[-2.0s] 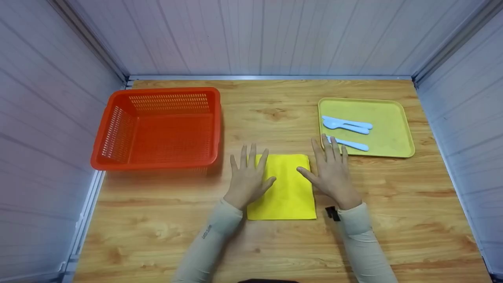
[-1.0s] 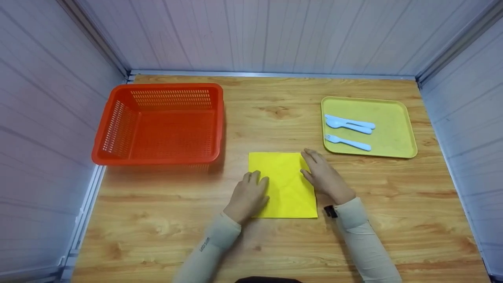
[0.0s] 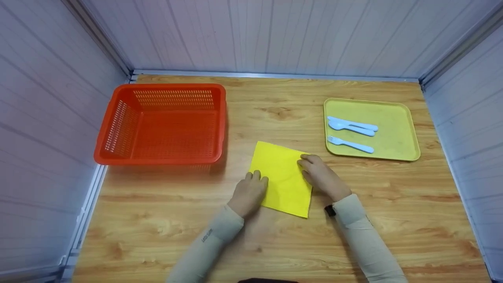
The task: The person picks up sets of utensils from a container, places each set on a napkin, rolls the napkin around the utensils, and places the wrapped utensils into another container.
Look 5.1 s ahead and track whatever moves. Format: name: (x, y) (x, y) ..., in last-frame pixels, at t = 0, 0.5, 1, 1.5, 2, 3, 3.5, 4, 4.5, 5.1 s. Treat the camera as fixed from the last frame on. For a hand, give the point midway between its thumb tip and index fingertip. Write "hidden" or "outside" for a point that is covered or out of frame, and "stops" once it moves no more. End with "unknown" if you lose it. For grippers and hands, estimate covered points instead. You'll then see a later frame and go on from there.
yellow napkin: (282, 178) (281, 167) (282, 161) stops
pale blue plastic fork: (351, 145) (351, 145) (351, 145) (351, 145) (351, 145) (346, 143) (346, 142) (322, 131) (289, 135) (274, 139)
left hand: (258, 184) (255, 168) (258, 159) (257, 159) (268, 154) (326, 156) (322, 157) (287, 159) (260, 162) (260, 166)
right hand: (298, 166) (300, 163) (302, 159) (302, 159) (312, 153) (346, 141) (346, 140) (322, 134) (286, 135) (271, 140)

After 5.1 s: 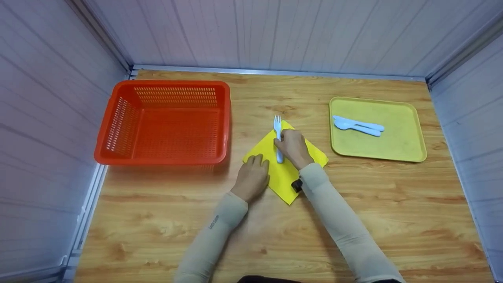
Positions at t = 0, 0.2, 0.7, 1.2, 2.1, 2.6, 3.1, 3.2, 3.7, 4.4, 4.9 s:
pale blue plastic spoon: (357, 128) (357, 128) (357, 128) (357, 128) (357, 128) (357, 128) (350, 126) (351, 126) (352, 126) (353, 124) (335, 126)
left hand: (264, 166) (264, 165) (264, 165) (264, 165) (266, 164) (294, 154) (328, 155) (330, 155) (332, 158) (330, 158) (296, 158)
right hand: (276, 140) (275, 141) (275, 141) (275, 141) (283, 135) (307, 130) (346, 125) (350, 126) (354, 126) (354, 125) (334, 129)

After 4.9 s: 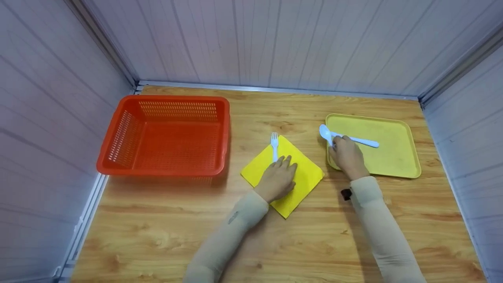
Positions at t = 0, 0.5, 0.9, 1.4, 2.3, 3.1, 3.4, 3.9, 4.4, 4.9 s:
pale blue plastic spoon: (330, 141) (300, 149) (287, 154) stops
left hand: (293, 171) (265, 170) stops
right hand: (330, 145) (297, 148) (284, 153) (282, 153) (286, 153) (337, 141) (353, 139) (357, 142) (359, 142) (352, 145)

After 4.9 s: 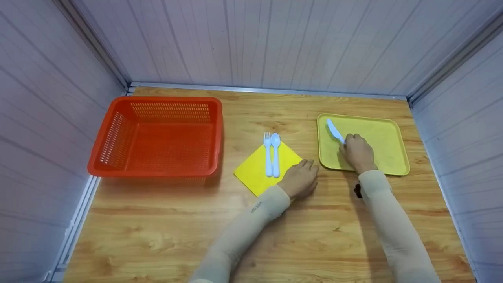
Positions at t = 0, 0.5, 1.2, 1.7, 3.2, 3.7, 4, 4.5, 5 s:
pale blue plastic knife: (341, 139) (308, 146) (281, 154) (277, 155) (274, 150) stops
left hand: (313, 172) (273, 167) (260, 175) (259, 176) (257, 178) (254, 190) (254, 191) (255, 188) (253, 180)
right hand: (343, 144) (308, 150) (284, 158) (283, 157) (287, 159) (288, 189) (288, 193) (289, 187) (291, 184)

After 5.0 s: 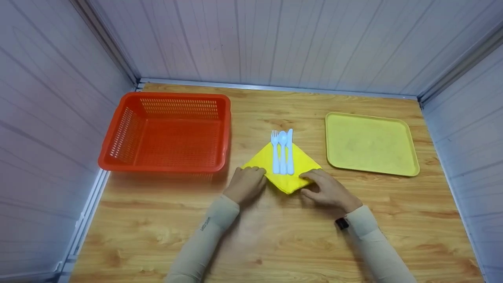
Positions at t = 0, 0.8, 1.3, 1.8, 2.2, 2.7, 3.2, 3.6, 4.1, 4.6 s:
yellow napkin: (283, 170) (283, 162) stops
left hand: (260, 177) (260, 163) (264, 161) (283, 170) (284, 172) stops
right hand: (298, 182) (303, 167) (303, 162) (291, 166) (291, 166) (293, 165) (298, 159) stops

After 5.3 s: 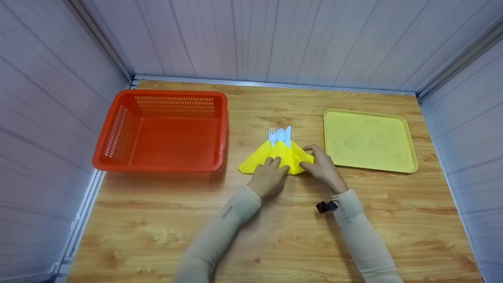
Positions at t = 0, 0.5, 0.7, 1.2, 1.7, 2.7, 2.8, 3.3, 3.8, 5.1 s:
yellow napkin: (281, 158) (279, 157) (279, 157) (277, 157) (275, 156) (272, 159) stops
left hand: (285, 171) (284, 171) (284, 171) (284, 172) (280, 174) (260, 176) (260, 175) (267, 175) (265, 176) (259, 171)
right hand: (300, 155) (292, 153) (292, 152) (292, 148) (287, 156) (278, 160) (277, 160) (276, 159) (277, 161) (271, 164)

